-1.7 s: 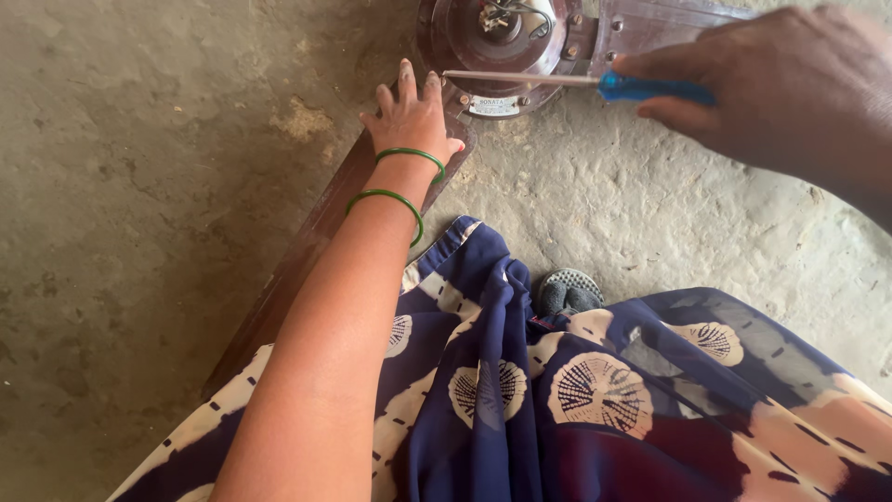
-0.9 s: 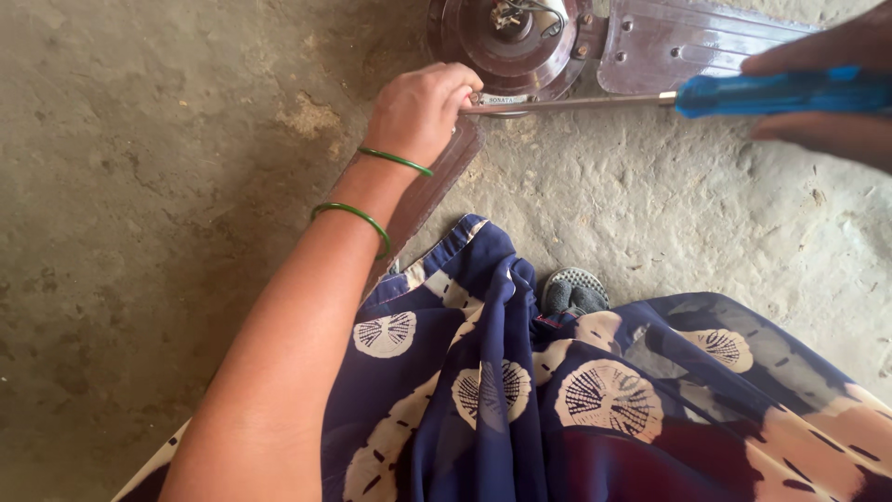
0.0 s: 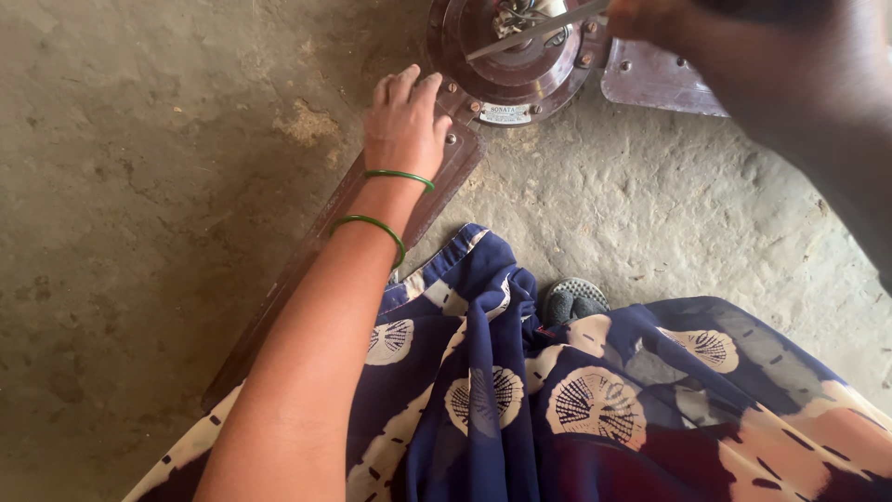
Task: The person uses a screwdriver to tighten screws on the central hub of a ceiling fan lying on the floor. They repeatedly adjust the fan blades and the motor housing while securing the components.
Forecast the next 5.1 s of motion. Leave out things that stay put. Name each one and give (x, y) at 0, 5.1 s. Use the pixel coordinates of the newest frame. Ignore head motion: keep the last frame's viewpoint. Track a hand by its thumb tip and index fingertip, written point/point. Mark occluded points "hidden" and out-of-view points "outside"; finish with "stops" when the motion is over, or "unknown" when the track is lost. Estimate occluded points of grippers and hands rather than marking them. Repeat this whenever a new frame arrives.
left hand: (448, 122)/(437, 74) (463, 53)/(453, 37)

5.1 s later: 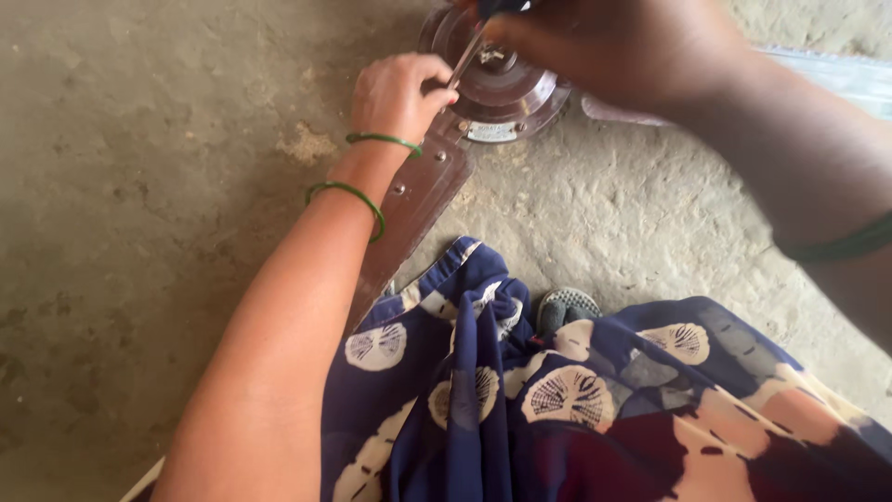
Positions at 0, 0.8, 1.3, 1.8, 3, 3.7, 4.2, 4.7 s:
blue-handled screwdriver: hidden (456, 49) (486, 38) (563, 10) (545, 63) (616, 21) outside (641, 11)
left hand: (454, 95)/(445, 81) (453, 106)/(443, 97) (458, 119)/(447, 109) (449, 127)/(422, 129) (457, 131)/(461, 138) (542, 128)/(539, 106) (594, 81)/(599, 50) (597, 76)/(599, 59)

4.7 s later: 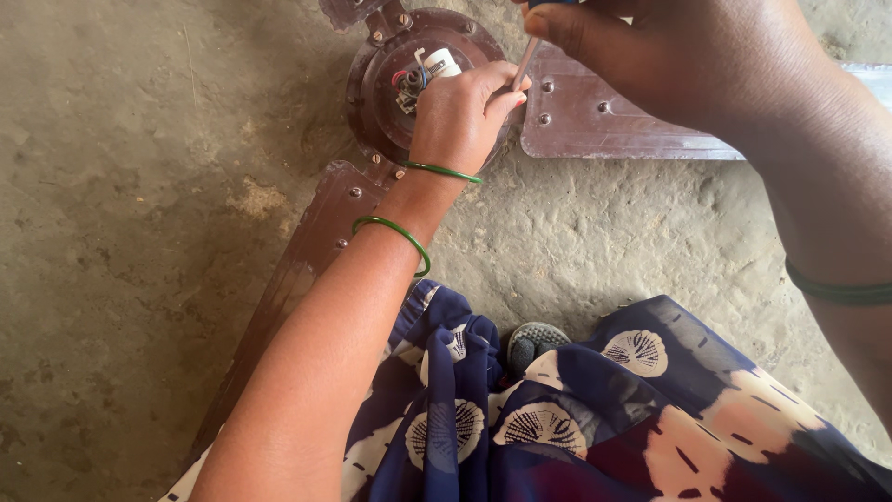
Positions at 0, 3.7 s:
left hand: (524, 93)/(524, 76) (539, 56)/(539, 56)

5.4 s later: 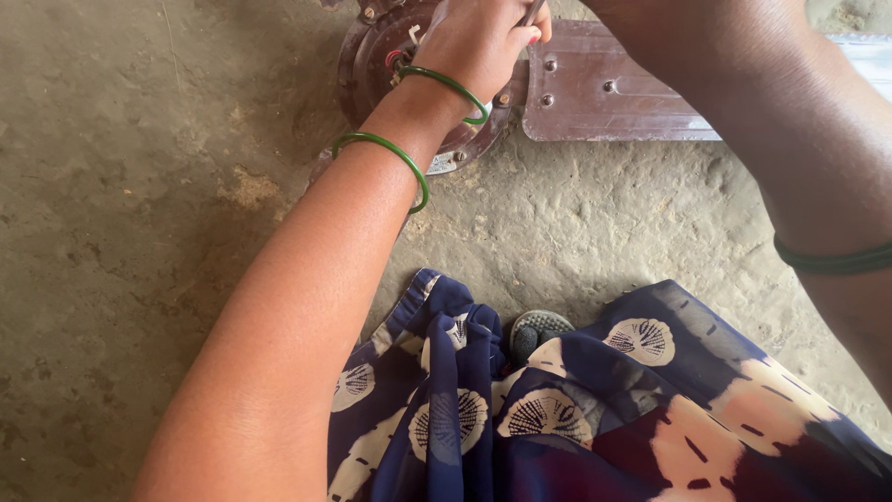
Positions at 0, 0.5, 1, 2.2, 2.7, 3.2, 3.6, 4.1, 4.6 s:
blue-handled screwdriver: hidden hidden hidden outside (415, 165) outside outside outside outside
left hand: (537, 32)/(537, 30) (526, 42)/(530, 41) outside outside (406, 43)/(420, 19) outside outside outside outside

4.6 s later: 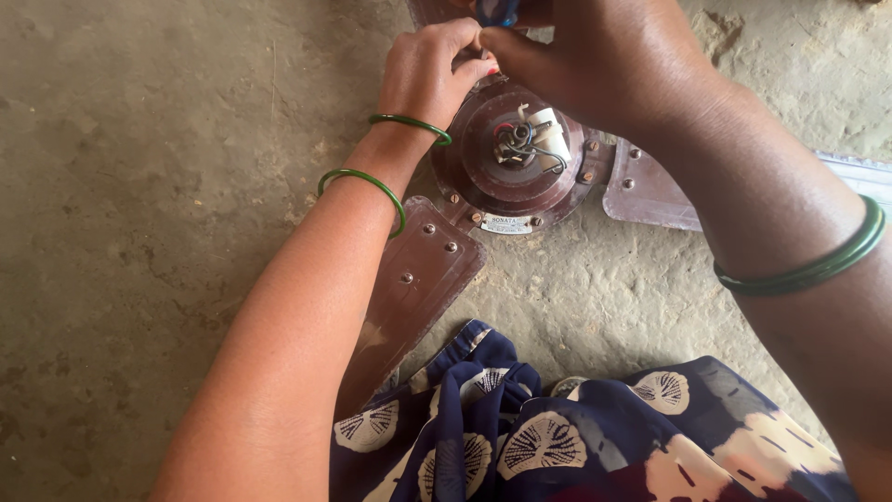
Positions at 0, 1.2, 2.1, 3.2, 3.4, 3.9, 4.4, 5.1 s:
blue-handled screwdriver: (492, 17) outside (651, 3) outside outside (670, 161) (569, 209) (527, 142)
left hand: (495, 64)/(474, 51) (440, 97)/(432, 93) (470, 99)/(453, 101) (399, 146)/(386, 143) (437, 142)/(422, 75) (533, 204)/(555, 191) (502, 236)/(510, 239) (476, 187)/(487, 181)
right hand: (493, 46)/(504, 15) outside (675, 1)/outside outside outside (860, 127)/(794, 69) (776, 326)/outside (598, 215)/(656, 125)

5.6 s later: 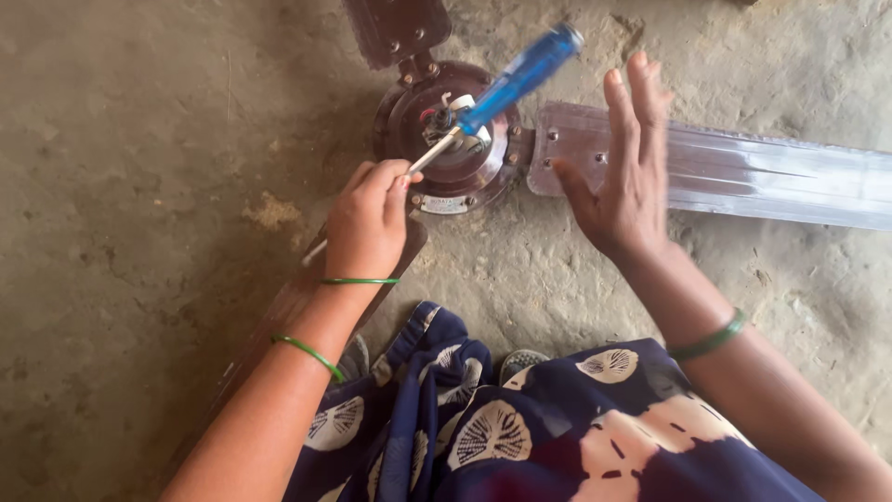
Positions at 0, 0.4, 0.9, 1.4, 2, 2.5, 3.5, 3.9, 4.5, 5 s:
blue-handled screwdriver: (443, 145) (516, 203) (535, 181) (654, 160) (656, 133) (655, 137) (565, 94) (553, 95) (566, 103) (560, 108)
brown three-blade ceiling fan: (449, 137) (449, 137) (452, 136) (465, 128) (470, 131) (463, 139) (474, 153) (483, 174) (486, 179) (481, 184)
left hand: (406, 180)/(413, 173) (404, 180)/(394, 149) (301, 273)/(287, 284) (305, 265)/(284, 277) (493, 208)/(511, 166) (489, 215)/(508, 176) (373, 14)/(371, 17) (394, 11)/(396, 6) (395, 29)/(395, 22) (396, 32)/(397, 20)
right hand: (538, 174)/(600, 88) (534, 218)/(531, 197) (572, 235)/(570, 213) (657, 207)/(651, 200) (635, 142)/(635, 136) (630, 149)/(636, 149) (535, 119)/(557, 116) (545, 119)/(563, 107) (545, 122)/(556, 104) (543, 124)/(553, 106)

